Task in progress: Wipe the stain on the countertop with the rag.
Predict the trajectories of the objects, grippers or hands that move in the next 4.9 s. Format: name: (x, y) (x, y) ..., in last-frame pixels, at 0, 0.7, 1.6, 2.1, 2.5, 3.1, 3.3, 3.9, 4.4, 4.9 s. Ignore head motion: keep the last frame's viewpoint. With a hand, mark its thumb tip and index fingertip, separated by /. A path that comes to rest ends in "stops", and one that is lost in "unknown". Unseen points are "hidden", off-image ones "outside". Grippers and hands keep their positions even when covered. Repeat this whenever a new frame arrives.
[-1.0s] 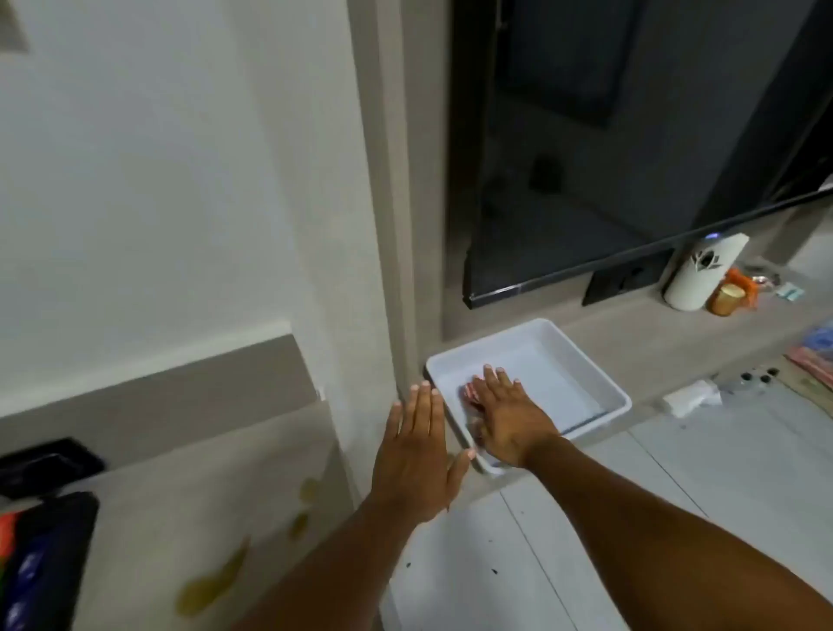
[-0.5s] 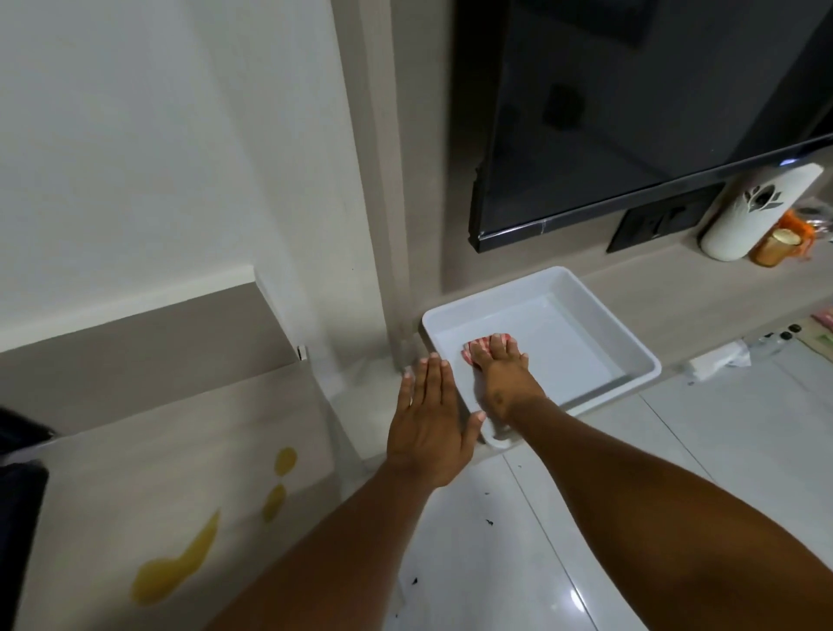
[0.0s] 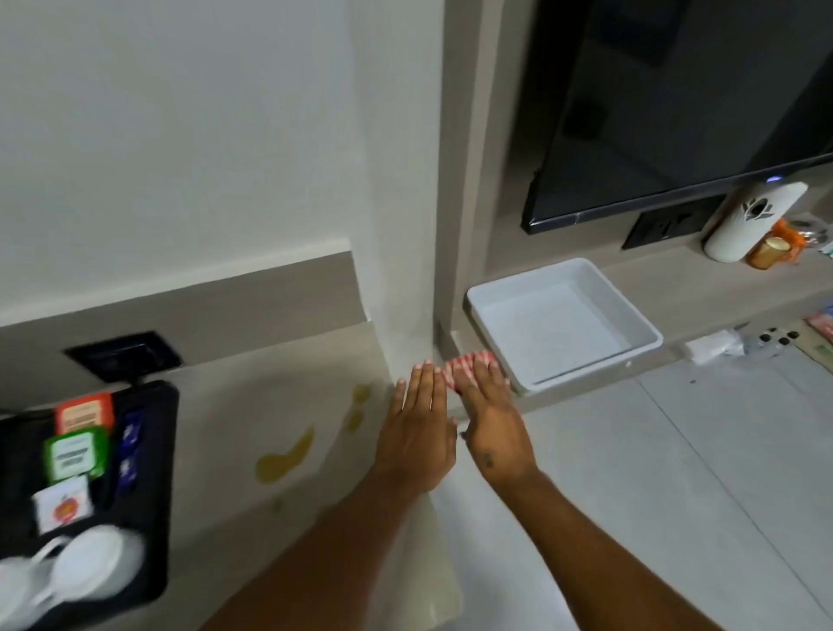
red and white checkered rag: (471, 373) (377, 565) (322, 382) (280, 408) (261, 390) (257, 413) (293, 519) (335, 522) (304, 510) (357, 449)
left hand: (454, 417)/(438, 367) outside/(223, 572) (268, 619)/(220, 546) (269, 620)/(217, 545) (267, 620)/(216, 545) (269, 620)/(217, 545) (270, 617)/(216, 543) (268, 621)/(216, 545) (270, 629)/(217, 546) outside/(213, 564)
right hand: (465, 413)/(458, 358) (362, 591)/(372, 541) (322, 409)/(310, 390) (290, 429)/(269, 412) (265, 411)/(245, 396) (272, 432)/(247, 422) (319, 547)/(275, 521) (351, 567)/(318, 518) (313, 551)/(293, 504) (338, 470)/(346, 434)

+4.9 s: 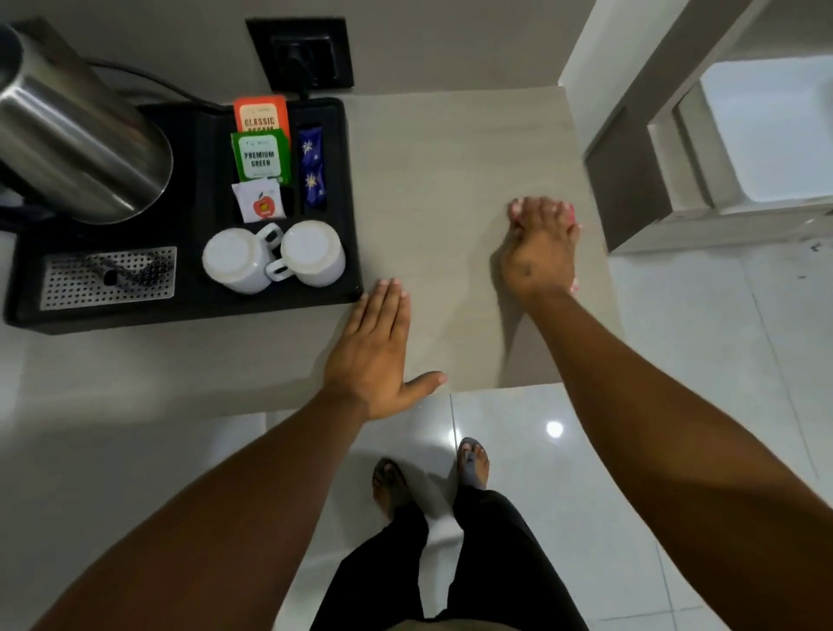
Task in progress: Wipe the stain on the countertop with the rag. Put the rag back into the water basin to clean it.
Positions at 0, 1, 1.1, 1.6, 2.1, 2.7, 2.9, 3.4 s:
red and white checkered rag: (544, 221) (478, 132) (545, 121) (508, 251) (469, 298) (669, 250) (800, 135) (754, 124)
left hand: (443, 370)/(398, 292) (441, 369)/(402, 293) (442, 372)/(402, 293) (445, 372)/(402, 292) (445, 372)/(402, 288) (583, 287)/(536, 209) (743, 190)/(695, 121) (739, 168)/(709, 113)
right hand: (522, 237)/(530, 206) (470, 148)/(456, 137) (533, 130)/(530, 117) (506, 286)/(499, 251) (464, 328)/(462, 293) (652, 301)/(666, 240) (753, 187)/(794, 128) (724, 132)/(723, 130)

